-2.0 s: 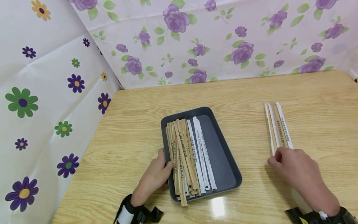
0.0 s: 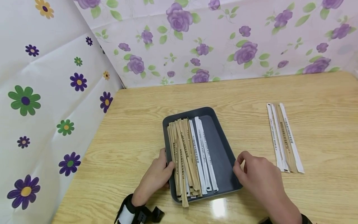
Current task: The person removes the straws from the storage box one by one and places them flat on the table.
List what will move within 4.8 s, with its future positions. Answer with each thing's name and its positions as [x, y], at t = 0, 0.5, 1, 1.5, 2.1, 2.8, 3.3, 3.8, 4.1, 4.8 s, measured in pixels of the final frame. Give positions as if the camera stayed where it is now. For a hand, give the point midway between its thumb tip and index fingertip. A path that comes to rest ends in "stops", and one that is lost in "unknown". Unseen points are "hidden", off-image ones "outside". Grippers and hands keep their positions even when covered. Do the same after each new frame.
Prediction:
white paper-wrapped straw: [208, 155] [208, 155] [208, 155] [206, 155] [213, 145] [232, 134] [248, 132] [264, 130] [269, 132] [272, 136]
right hand: [235, 163] [217, 173] [213, 178] [217, 181] [218, 176] [238, 168] [250, 161] [263, 157] [269, 158] [273, 160]

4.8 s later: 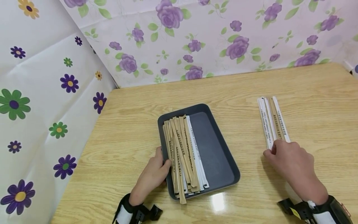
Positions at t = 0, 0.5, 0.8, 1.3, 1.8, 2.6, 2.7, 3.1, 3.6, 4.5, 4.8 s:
white paper-wrapped straw: [197, 151] [197, 151] [197, 151] [197, 151] [197, 151] [199, 144] [202, 139] [218, 128] [236, 122] [265, 127] [263, 129]
right hand: [266, 154] [267, 152] [259, 147] [234, 151] [210, 171] [211, 171] [213, 169] [226, 161] [240, 153] [266, 154] [266, 154]

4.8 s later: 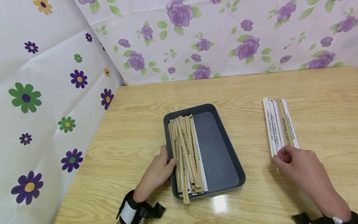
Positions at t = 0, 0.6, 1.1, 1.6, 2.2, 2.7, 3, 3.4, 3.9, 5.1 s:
brown paper-wrapped straw: [196, 150] [196, 150] [196, 150] [196, 150] [196, 150] [196, 150] [199, 147] [199, 143] [214, 139] [265, 126]
left hand: [172, 150] [172, 150] [172, 149] [172, 150] [171, 150] [171, 150] [171, 151] [171, 150] [171, 151] [171, 158]
right hand: [272, 158] [272, 161] [256, 161] [232, 166] [202, 177] [200, 181] [202, 179] [205, 178] [222, 173] [268, 159]

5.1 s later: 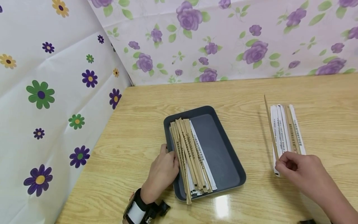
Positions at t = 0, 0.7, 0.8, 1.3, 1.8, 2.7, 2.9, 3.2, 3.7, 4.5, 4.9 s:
brown paper-wrapped straw: [272, 131] [294, 136] [293, 136] [297, 142] stops
brown paper-wrapped straw: hidden hidden hidden hidden hidden [206, 146] [206, 143] [214, 134] [226, 131] [247, 130] [265, 131]
pile of wrapped straws: [191, 157] [203, 149] stops
left hand: [176, 158] [177, 150] [176, 150] [175, 150] [175, 157] stops
right hand: [274, 164] [287, 165] [288, 166] [283, 159] [233, 163] [221, 171] [222, 171] [224, 168] [234, 166] [254, 164] [271, 163]

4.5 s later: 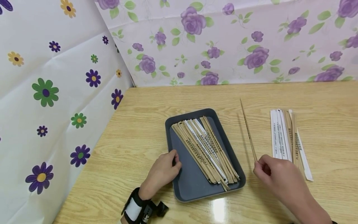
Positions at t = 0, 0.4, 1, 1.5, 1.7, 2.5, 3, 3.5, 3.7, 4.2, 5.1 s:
brown paper-wrapped straw: [249, 133] [266, 134] [288, 138] [286, 140] stops
brown paper-wrapped straw: [221, 148] [221, 148] [221, 148] [221, 148] [221, 148] [221, 148] [219, 149] [222, 146] [224, 143] [236, 137] [264, 128]
left hand: [176, 161] [175, 159] [170, 151] stops
right hand: [255, 167] [271, 166] [287, 167] [281, 165] [265, 162] [230, 170] [229, 175] [229, 174] [231, 173] [247, 168] [270, 161]

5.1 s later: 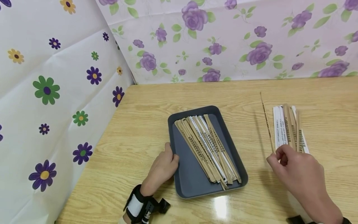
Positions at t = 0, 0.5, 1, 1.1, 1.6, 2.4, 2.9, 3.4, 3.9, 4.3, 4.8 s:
brown paper-wrapped straw: [267, 125] [282, 124] [302, 128] [301, 130] [287, 136] [282, 138] stops
brown paper-wrapped straw: [220, 147] [220, 147] [220, 147] [220, 147] [220, 147] [220, 147] [218, 146] [221, 139] [237, 135] [241, 128] [248, 125]
right hand: [274, 159] [280, 155] [297, 156] [298, 157] [289, 158] [232, 165] [230, 176] [227, 171] [239, 165] [244, 164] [251, 161]

